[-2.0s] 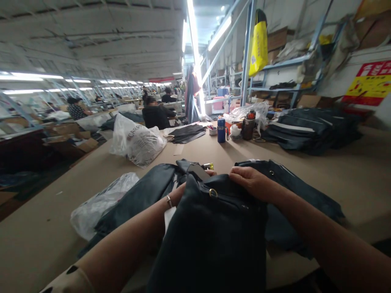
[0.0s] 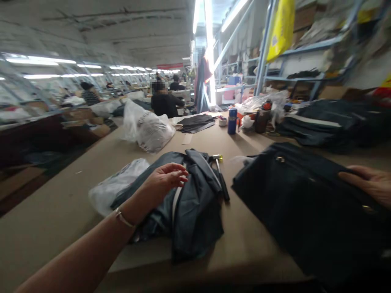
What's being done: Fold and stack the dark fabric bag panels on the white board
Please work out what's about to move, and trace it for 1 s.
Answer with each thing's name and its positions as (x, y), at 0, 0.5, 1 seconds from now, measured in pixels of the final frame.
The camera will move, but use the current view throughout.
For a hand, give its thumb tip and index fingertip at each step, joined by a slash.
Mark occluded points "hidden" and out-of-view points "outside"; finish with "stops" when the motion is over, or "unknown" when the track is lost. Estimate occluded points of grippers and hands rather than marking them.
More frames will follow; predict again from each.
dark zippered bag panel: (194, 216) (194, 221) (179, 212)
left hand: (187, 175)/(186, 171) (183, 200)/(178, 200) (186, 181)/(181, 184)

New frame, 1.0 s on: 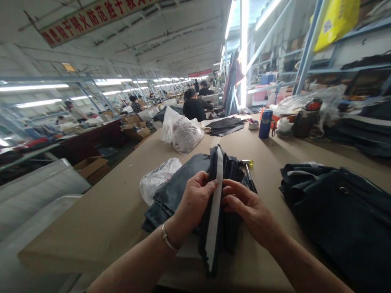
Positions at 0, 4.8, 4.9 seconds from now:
dark zippered bag panel: (219, 212) (294, 279) (288, 280)
left hand: (221, 182)/(215, 185) (258, 207)/(259, 220) (268, 212)/(261, 228)
right hand: (227, 197)/(222, 184) (333, 246)/(322, 228) (297, 246)/(290, 259)

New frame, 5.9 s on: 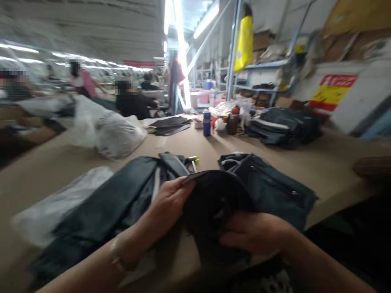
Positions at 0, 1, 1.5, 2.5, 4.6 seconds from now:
dark zippered bag panel: (217, 213) (261, 212) (264, 205) (273, 185) (273, 185)
dark zippered bag panel: (174, 165) (174, 165) (174, 165) (177, 190) hidden
left hand: (194, 186)/(200, 189) (152, 176)/(160, 183) (158, 202)/(153, 205) (177, 184)/(180, 185) unknown
right hand: (216, 238)/(213, 241) (256, 165)/(252, 171) unknown

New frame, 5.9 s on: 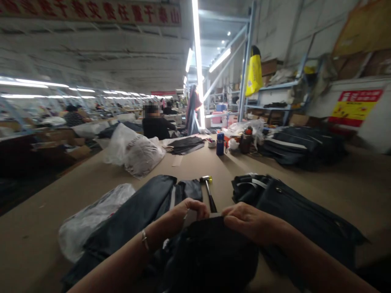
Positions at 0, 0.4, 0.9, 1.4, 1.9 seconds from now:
dark zippered bag panel: (211, 256) (246, 242) (291, 231) (252, 218) (252, 218)
dark zippered bag panel: (182, 195) (182, 195) (182, 195) (175, 230) (176, 216)
left hand: (203, 225)/(200, 226) (210, 210)/(205, 204) (178, 216)/(177, 218) (185, 223)/(177, 223) (167, 237)/(171, 242)
right hand: (225, 224)/(241, 242) (259, 205)/(258, 212) (286, 195)/(282, 187) (184, 218)/(178, 218) (191, 211)/(179, 203)

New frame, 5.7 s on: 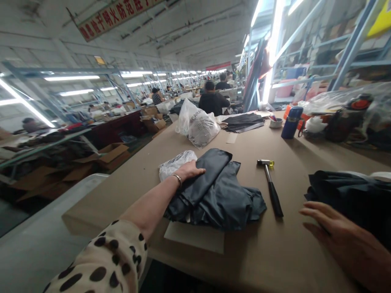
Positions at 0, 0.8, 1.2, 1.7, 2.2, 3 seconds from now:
bunch of dark fabric panels with white strips: (202, 177) (198, 176) (231, 199) (225, 199) (217, 199) (231, 208)
left hand: (207, 170)/(197, 163) (204, 162)/(203, 154) (239, 233)/(242, 206) (215, 197)/(215, 193) (205, 179)/(210, 174) (233, 238)/(233, 239)
right hand: (309, 223)/(303, 211) (289, 242)/(281, 239) (289, 241)/(282, 238) (242, 193)/(226, 179) (246, 202)/(223, 184) (267, 230)/(250, 210)

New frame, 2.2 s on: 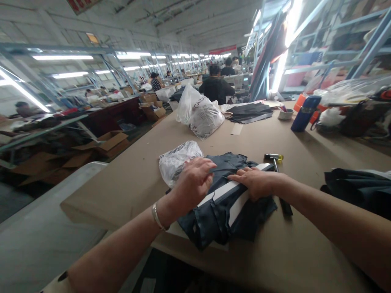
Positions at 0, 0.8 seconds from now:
bunch of dark fabric panels with white strips: (223, 194) (238, 204)
left hand: (212, 173)/(217, 167) (240, 236)/(239, 237)
right hand: (253, 198)/(228, 178) (274, 227)/(257, 206)

